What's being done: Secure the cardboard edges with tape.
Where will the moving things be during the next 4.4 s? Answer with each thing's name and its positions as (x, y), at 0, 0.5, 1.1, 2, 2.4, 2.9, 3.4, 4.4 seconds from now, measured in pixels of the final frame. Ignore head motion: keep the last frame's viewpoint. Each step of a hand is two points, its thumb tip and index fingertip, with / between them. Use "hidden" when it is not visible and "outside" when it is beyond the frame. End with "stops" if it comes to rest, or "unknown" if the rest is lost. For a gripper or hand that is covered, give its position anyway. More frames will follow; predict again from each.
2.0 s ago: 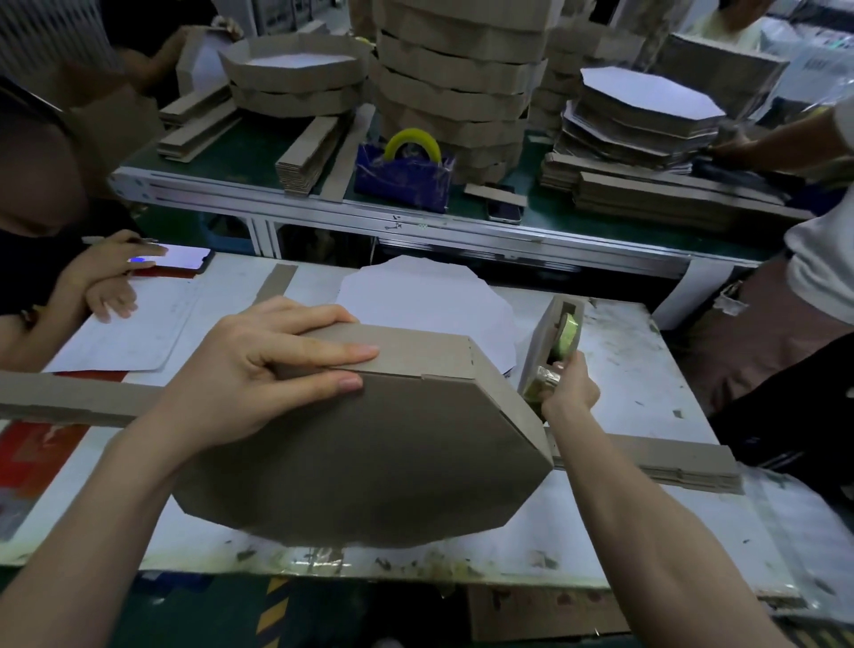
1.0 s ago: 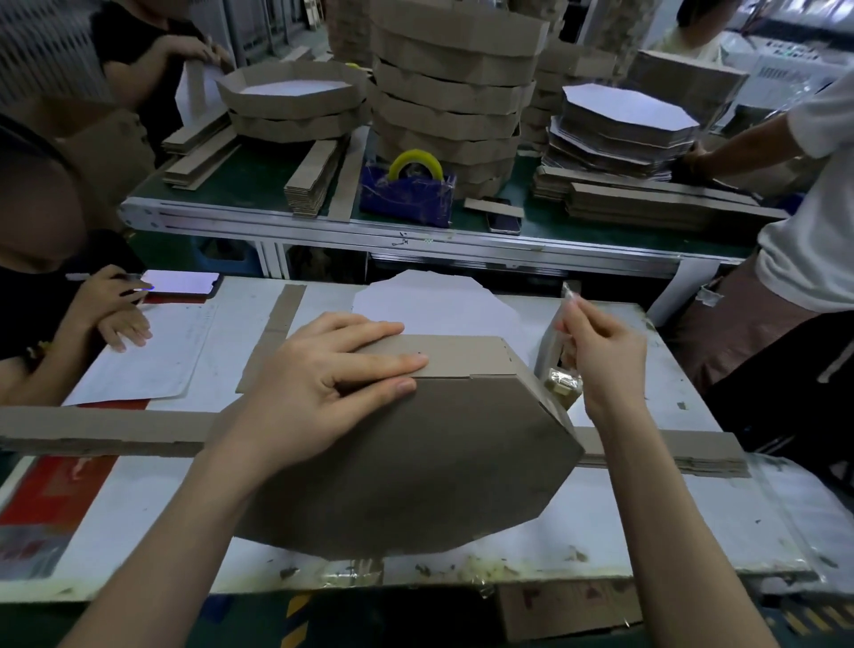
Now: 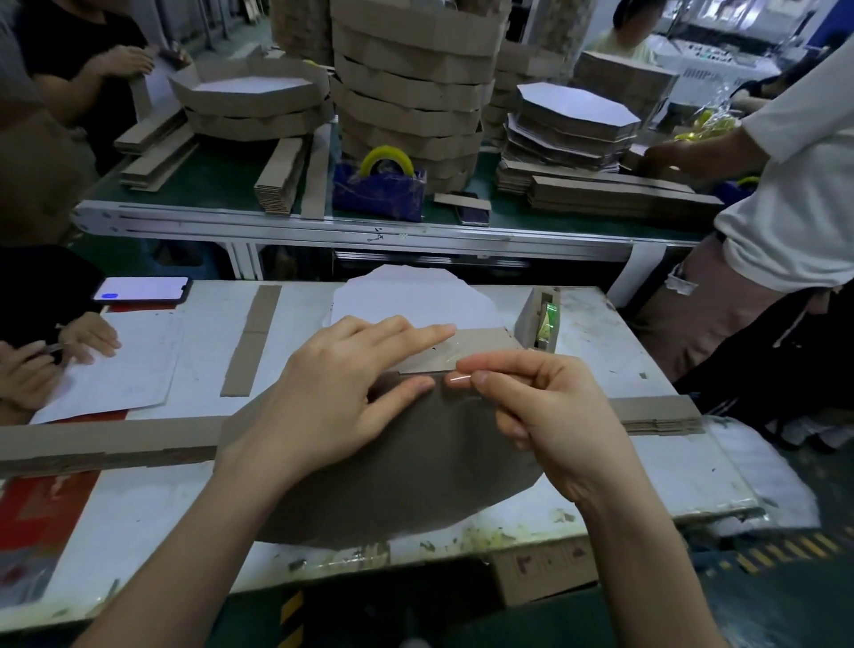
polygonal cardboard box: (394, 452) (402, 452) (403, 449) (407, 443) (407, 436) (393, 442) (394, 442) (380, 438)
piece of clear tape: (458, 379) (464, 384) (457, 378) (470, 349) hidden hidden hidden hidden
left hand: (426, 373)/(447, 319) (436, 376)/(450, 344) (436, 372)/(466, 343) (490, 335)/(482, 338) (455, 346)/(459, 313) (454, 381)/(449, 293) (454, 389)/(449, 302) (458, 378)/(444, 286)
right hand: (473, 376)/(460, 371) (469, 377)/(471, 374) (464, 384)/(500, 375) (459, 359)/(508, 347) (516, 314)/(536, 322) (432, 359)/(441, 314) (463, 355)/(441, 323) (471, 309)/(474, 344)

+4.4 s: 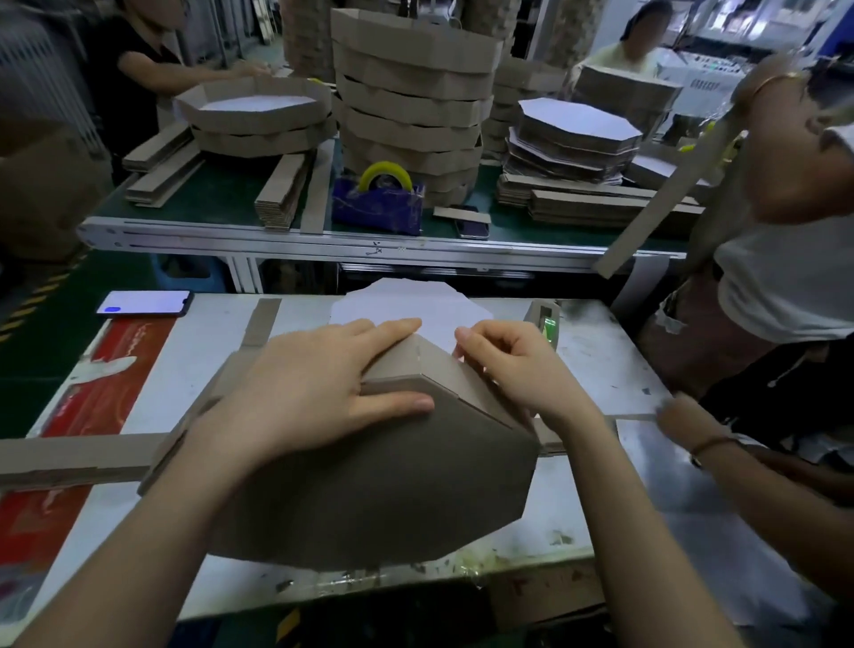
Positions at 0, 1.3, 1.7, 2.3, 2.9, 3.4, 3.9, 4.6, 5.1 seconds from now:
polygonal cardboard box: (358, 461) (403, 434) (400, 437) (398, 440) (389, 452) (389, 460) (389, 466) stops
piece of clear tape: hidden hidden hidden (552, 381) (467, 297) (441, 352) (445, 337) (505, 314) (488, 352)
left hand: (432, 402)/(426, 305) (489, 370)/(466, 307) (492, 372)/(466, 310) (490, 378)/(468, 311) (466, 385)/(433, 285) (435, 335)/(432, 354) (432, 323)/(421, 348) (479, 374)/(438, 250) (469, 428)/(467, 281)
right hand: (456, 327)/(458, 363) (556, 348)/(543, 354) (541, 385)/(536, 395) (557, 385)/(550, 396) (460, 278)/(458, 309) (448, 343)/(441, 359) (452, 332)/(461, 337) (498, 297)/(509, 316) (476, 342)/(492, 362)

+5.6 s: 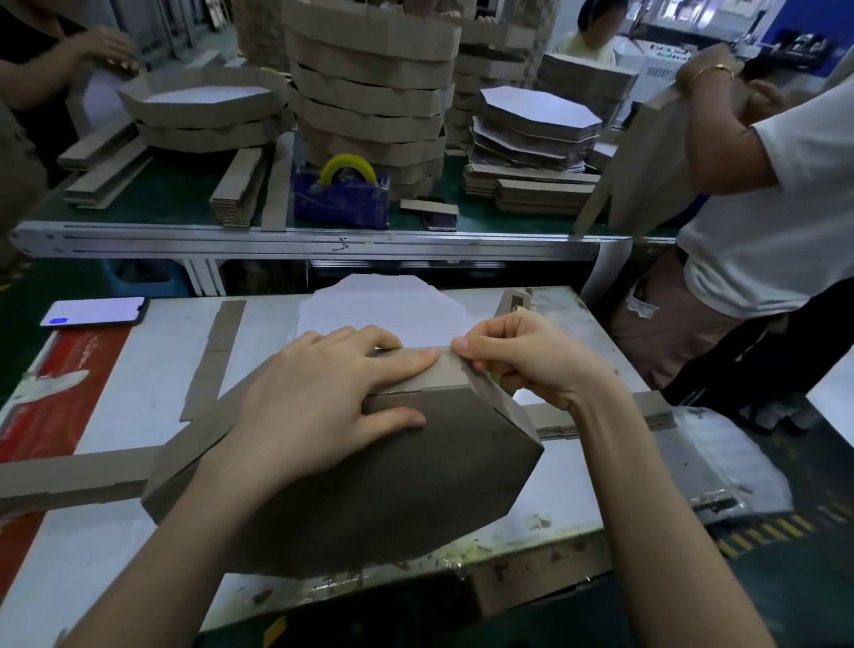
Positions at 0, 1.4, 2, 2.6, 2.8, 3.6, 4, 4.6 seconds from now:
polygonal cardboard box: (358, 470) (373, 465) (385, 448) (386, 450) (381, 449) (365, 457) (356, 464) (355, 469)
piece of clear tape: hidden hidden hidden hidden (510, 374) (489, 319) (431, 342) (420, 335)
left hand: (427, 410)/(442, 337) (440, 407)/(437, 336) (428, 391)/(427, 329) (432, 397)/(431, 331) (428, 394)/(428, 332) (428, 386)/(424, 327) (414, 317)/(401, 267) (407, 333)/(401, 337)
right hand: (448, 345)/(460, 363) (516, 344)/(511, 342) (500, 353)/(500, 355) (502, 373)/(495, 384) (510, 381)/(502, 387) (497, 309)/(485, 312) (429, 321)/(408, 323) (432, 322)/(441, 332)

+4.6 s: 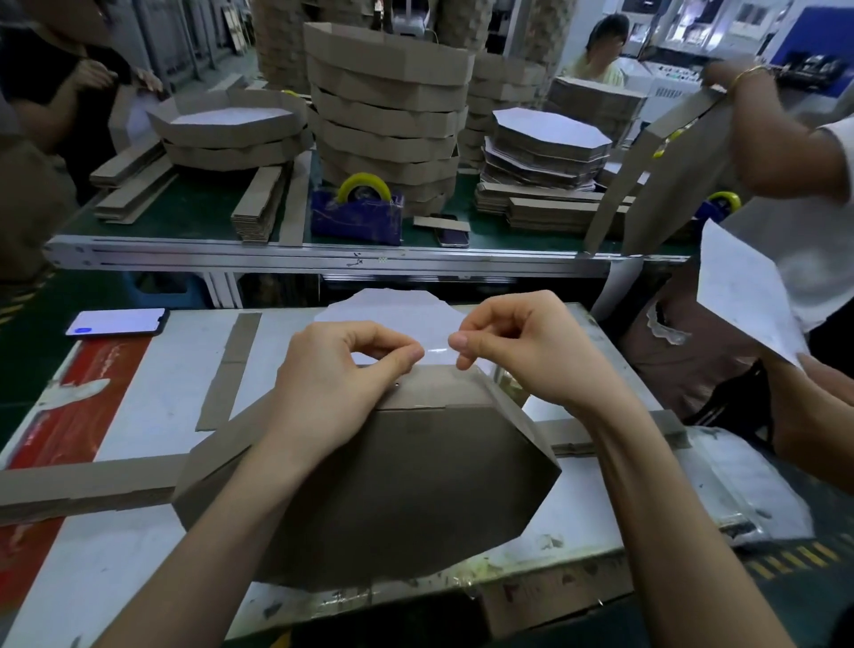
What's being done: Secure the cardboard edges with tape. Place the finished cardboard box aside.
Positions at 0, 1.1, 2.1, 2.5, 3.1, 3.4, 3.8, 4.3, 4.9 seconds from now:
polygonal cardboard box: (374, 481) (373, 482) (380, 489) (378, 485) (261, 287) (157, 264) (201, 326) (191, 345) (188, 349)
piece of clear tape: (438, 351) (453, 369) (466, 378) (463, 385) hidden hidden hidden hidden hidden
left hand: (425, 349)/(419, 353) (440, 411)/(464, 370) (449, 425)/(460, 379) (423, 435)/(445, 360) (179, 225)/(229, 83) (127, 301)/(122, 236) (151, 381)/(131, 361) (89, 395)/(106, 386) (105, 407)/(73, 404)
right hand: (449, 339)/(458, 349) (464, 368)/(478, 387) (477, 394)/(479, 409) (481, 393)/(465, 407) (254, 182)/(298, 186) (157, 305)/(191, 278) (166, 389)/(193, 360) (210, 396)/(198, 388) (204, 405)/(203, 404)

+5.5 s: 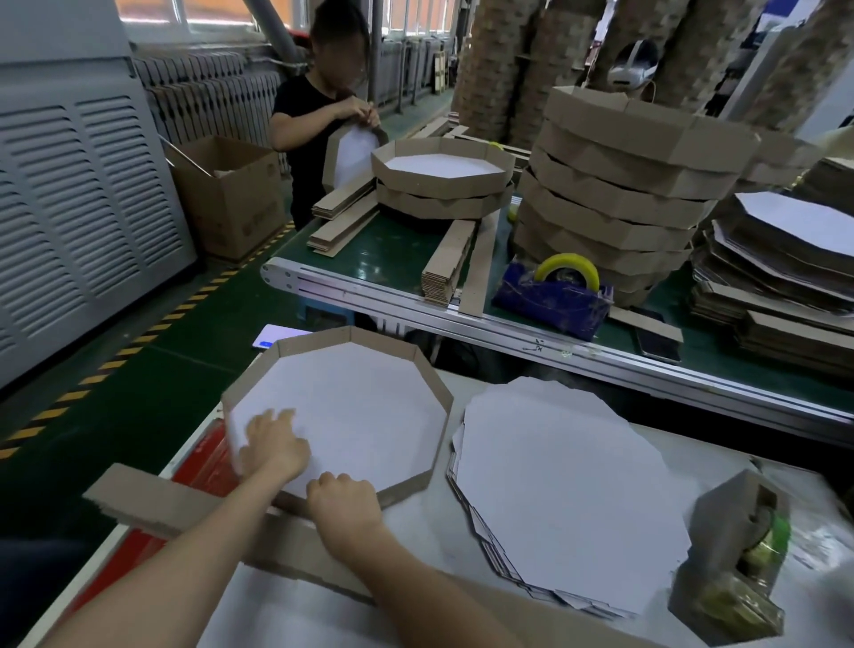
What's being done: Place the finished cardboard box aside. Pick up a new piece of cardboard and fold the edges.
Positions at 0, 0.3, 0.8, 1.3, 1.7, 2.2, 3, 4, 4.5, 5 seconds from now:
polygonal cardboard box: (340, 414) (347, 414) (197, 615) stops
flat polygonal cardboard panel: (567, 492) (567, 492) (566, 484) (563, 493) (551, 476) outside outside outside outside outside
long creased cardboard strip: (447, 595) (447, 595) (447, 595) (447, 595) (447, 595) (447, 595) (542, 640) (548, 544) (688, 492) (710, 582)
left hand: (295, 434)/(289, 409) (345, 447)/(359, 448) (435, 438)/(451, 442) (445, 465)/(461, 468) (503, 467)/(502, 363) outside/(399, 634) outside (376, 632)/(397, 621) (447, 587)/(439, 405) (446, 553)/(440, 413)
right hand: (337, 505)/(328, 490) (363, 507)/(356, 500) (480, 551)/(518, 487) (521, 554)/(513, 538) (602, 459)/(585, 438) outside (379, 602)/(404, 565) (465, 511)/(462, 469) (622, 502)/(620, 438) outside/(682, 557)

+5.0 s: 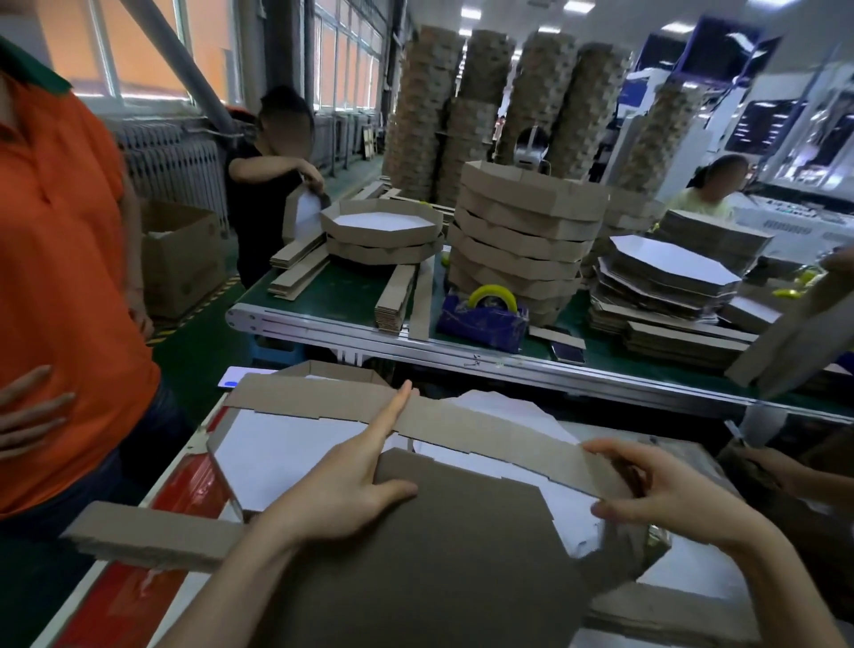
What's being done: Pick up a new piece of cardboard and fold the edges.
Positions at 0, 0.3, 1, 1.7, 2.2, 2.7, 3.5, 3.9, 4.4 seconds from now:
flat polygonal cardboard panel: (434, 568) (440, 576) (421, 608) (407, 587) (403, 588) (414, 590) (430, 579) (459, 569) (436, 585)
long creased cardboard strip: (594, 474) (532, 445) (506, 453) (572, 530) (547, 529) (545, 530) (604, 545) (659, 555) (689, 622)
left hand: (421, 475)/(409, 372) (442, 478)/(438, 373) (429, 490)/(428, 388) (380, 516)/(364, 429) (374, 525)/(365, 435) (419, 519)/(427, 433) (436, 497)/(456, 474) (449, 502)/(465, 474) (434, 512)/(454, 484)
right hand: (591, 518)/(573, 457) (512, 400)/(502, 383) (411, 362)/(410, 368) (463, 450)/(469, 471) (437, 460)/(444, 476) (432, 458)/(437, 472) (598, 402)/(585, 402) (636, 503)/(655, 550) (652, 565)/(671, 588)

